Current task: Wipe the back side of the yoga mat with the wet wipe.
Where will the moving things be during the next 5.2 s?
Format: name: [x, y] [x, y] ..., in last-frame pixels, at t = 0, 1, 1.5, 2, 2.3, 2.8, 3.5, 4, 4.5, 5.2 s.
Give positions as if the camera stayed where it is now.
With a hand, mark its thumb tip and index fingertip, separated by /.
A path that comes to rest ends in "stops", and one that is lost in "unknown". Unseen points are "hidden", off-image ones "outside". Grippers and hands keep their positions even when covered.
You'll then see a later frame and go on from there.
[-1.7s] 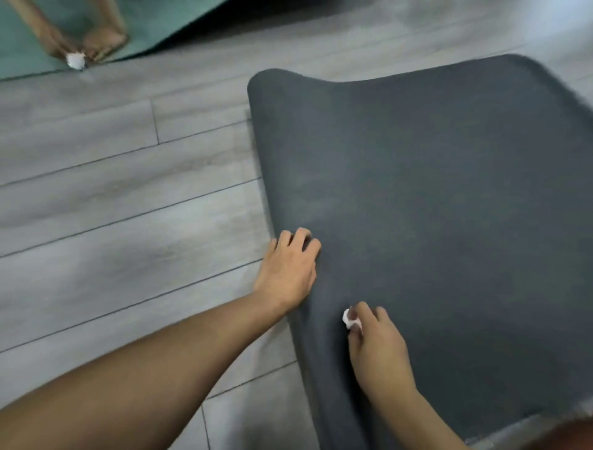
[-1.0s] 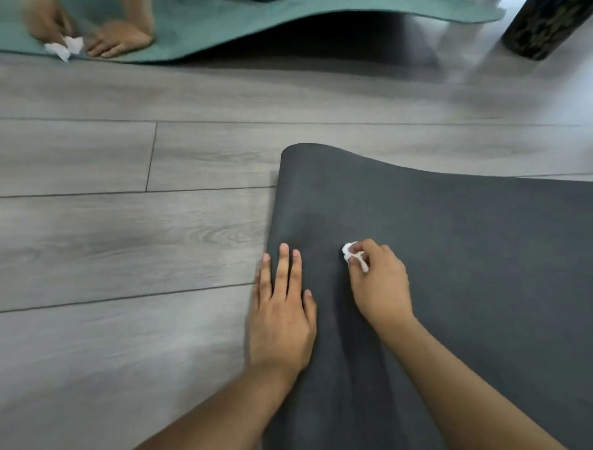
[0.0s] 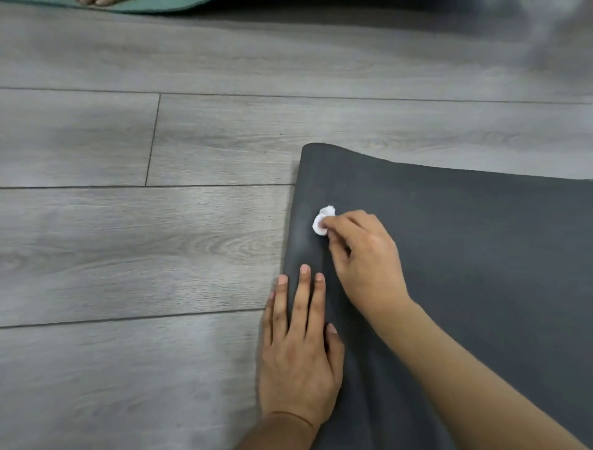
crumpled white wet wipe: [322, 221] [303, 242] [293, 372] outside [332, 350] [358, 407] outside [426, 426] [386, 361] outside
left hand: [326, 327]/[314, 279] [318, 322]/[300, 284] [276, 335]/[264, 271] [299, 342]/[312, 294] [299, 335]/[311, 289] [285, 411]/[303, 365] outside/[316, 435] outside/[309, 441] outside/[305, 434] outside
right hand: [336, 232]/[328, 226] [319, 249]/[303, 248] [310, 383]/[297, 378] outside [351, 364]/[336, 355] [379, 428]/[355, 413] outside outside/[425, 434] [409, 388]/[382, 374] outside

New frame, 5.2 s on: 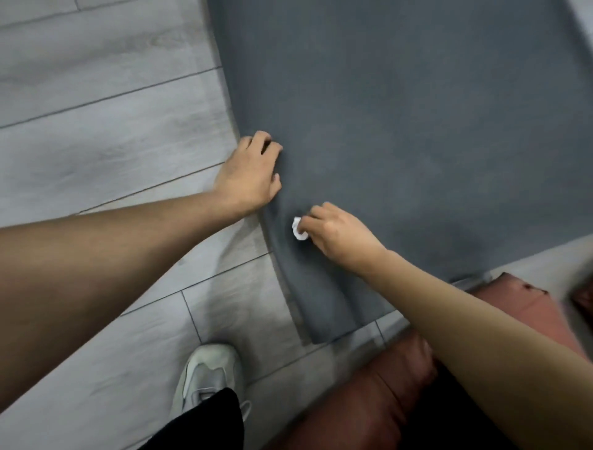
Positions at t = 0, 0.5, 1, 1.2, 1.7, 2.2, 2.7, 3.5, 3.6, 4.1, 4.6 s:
crumpled white wet wipe: [299, 228] [360, 244] [300, 268] [393, 186] [380, 162] [337, 139] [267, 177] [288, 272] [304, 293] [400, 204] [568, 148]
left hand: [272, 176]/[273, 149] [267, 184]/[272, 156] [268, 186]/[270, 153] [271, 185]/[293, 153] [295, 193]/[296, 162] [293, 198]/[282, 160] [244, 157]/[263, 144] [253, 166]/[269, 154] [258, 164]/[270, 151] [312, 177]/[321, 150] [482, 214]/[483, 163]
right hand: [314, 232]/[307, 231] [377, 252]/[368, 250] [316, 276]/[305, 271] [404, 199]/[393, 193] [393, 171]/[386, 171] [350, 148]/[342, 146] [278, 181]/[267, 181] [308, 274]/[302, 280] [317, 292]/[319, 301] [415, 212]/[403, 208] [579, 157]/[573, 147]

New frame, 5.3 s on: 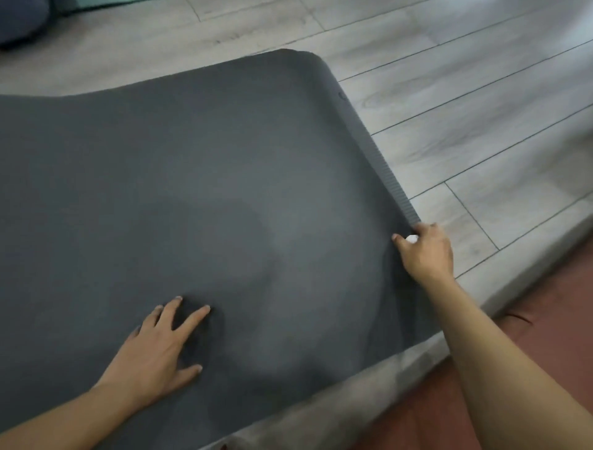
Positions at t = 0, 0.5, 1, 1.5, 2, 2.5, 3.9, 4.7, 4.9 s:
dark gray yoga mat: [190, 227] [196, 231] [129, 255] [108, 270] outside outside outside [21, 327] [16, 329]
crumpled white wet wipe: [411, 238] [448, 268] [170, 398] outside outside outside outside hidden hidden
left hand: [211, 367]/[213, 298] [230, 375]/[222, 296] [138, 289]/[169, 309] outside outside outside outside outside/[130, 430] outside/[141, 435]
right hand: [397, 233]/[414, 232] [391, 242]/[409, 244] [87, 383]/[115, 363] [210, 388]/[225, 355] outside outside outside/[145, 430] [248, 295]/[280, 301] [257, 275]/[285, 258]

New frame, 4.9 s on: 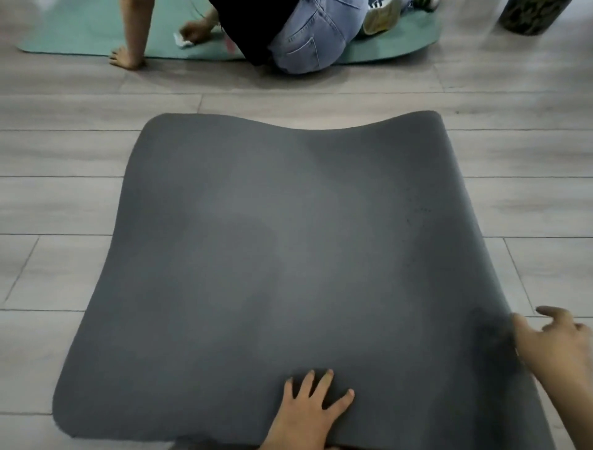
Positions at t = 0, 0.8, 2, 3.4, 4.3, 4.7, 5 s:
dark gray yoga mat: [292, 264] [297, 240] [282, 233] stops
crumpled white wet wipe: hidden [264, 235] [289, 233] [418, 130] [347, 136] [386, 138] [420, 140]
left hand: [334, 437]/[354, 389] [130, 182]/[129, 208] [248, 239]/[250, 220] [367, 209]/[365, 186] [367, 212]/[365, 192] [367, 210]/[365, 189] [366, 208]/[365, 186]
right hand: [513, 317]/[539, 315] [263, 256]/[261, 243] [294, 247]/[289, 235] [428, 135]/[422, 135] [355, 141]/[349, 137] [393, 143]/[391, 137] [428, 138]/[425, 137]

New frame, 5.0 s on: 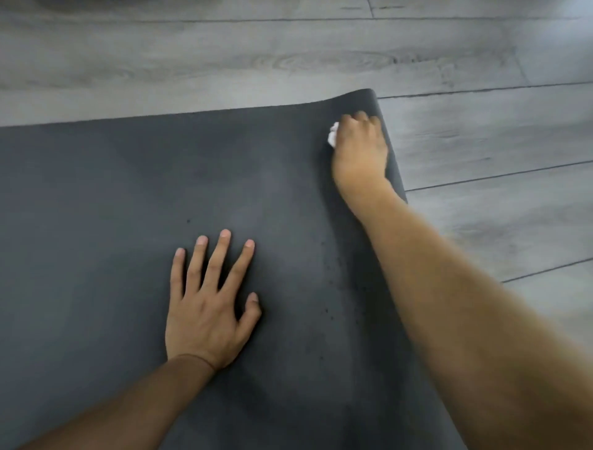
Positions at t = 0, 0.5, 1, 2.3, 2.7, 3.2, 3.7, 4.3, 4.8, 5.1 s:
crumpled white wet wipe: [334, 135] [265, 172] [271, 170] [374, 167] [236, 214] [219, 243] [239, 254] [286, 259] [408, 231] [408, 230]
left hand: [249, 294]/[242, 245] [251, 293]/[244, 244] [254, 287]/[246, 239] [251, 380]/[230, 320] [248, 379]/[230, 321] [247, 378]/[231, 319] [249, 377]/[232, 318] [249, 375]/[231, 318] [245, 373]/[243, 333] outside/[262, 445]
right hand: [347, 132]/[343, 127] [285, 175]/[275, 172] [288, 187]/[274, 176] [374, 181]/[362, 173] [257, 222]/[244, 216] [231, 261]/[227, 257] [245, 270]/[247, 266] [289, 277]/[283, 273] [406, 251]/[401, 238] [407, 247]/[401, 232]

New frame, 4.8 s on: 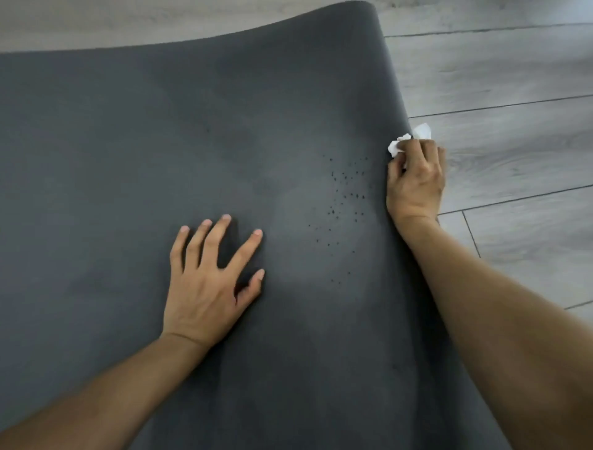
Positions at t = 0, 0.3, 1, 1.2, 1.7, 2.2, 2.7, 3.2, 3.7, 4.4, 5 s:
crumpled white wet wipe: [407, 140] [406, 137] [365, 167] [379, 177] [418, 188] [419, 190] [343, 235] [315, 273] [298, 317] [421, 293] [431, 303]
left hand: [253, 262]/[251, 227] [303, 399]/[269, 323] [303, 393]/[270, 321] [303, 391]/[269, 320] [304, 392]/[270, 321] outside/[276, 372] outside/[276, 369] outside/[278, 364] outside/[278, 366] stops
right hand: [405, 159]/[400, 150] [406, 153]/[400, 143] [368, 183]/[359, 179] [384, 196]/[369, 191] [420, 214]/[404, 201] [422, 211]/[412, 197] [349, 251]/[338, 243] [330, 297]/[320, 291] [313, 349]/[304, 348] [429, 314]/[416, 303] [441, 316]/[421, 311]

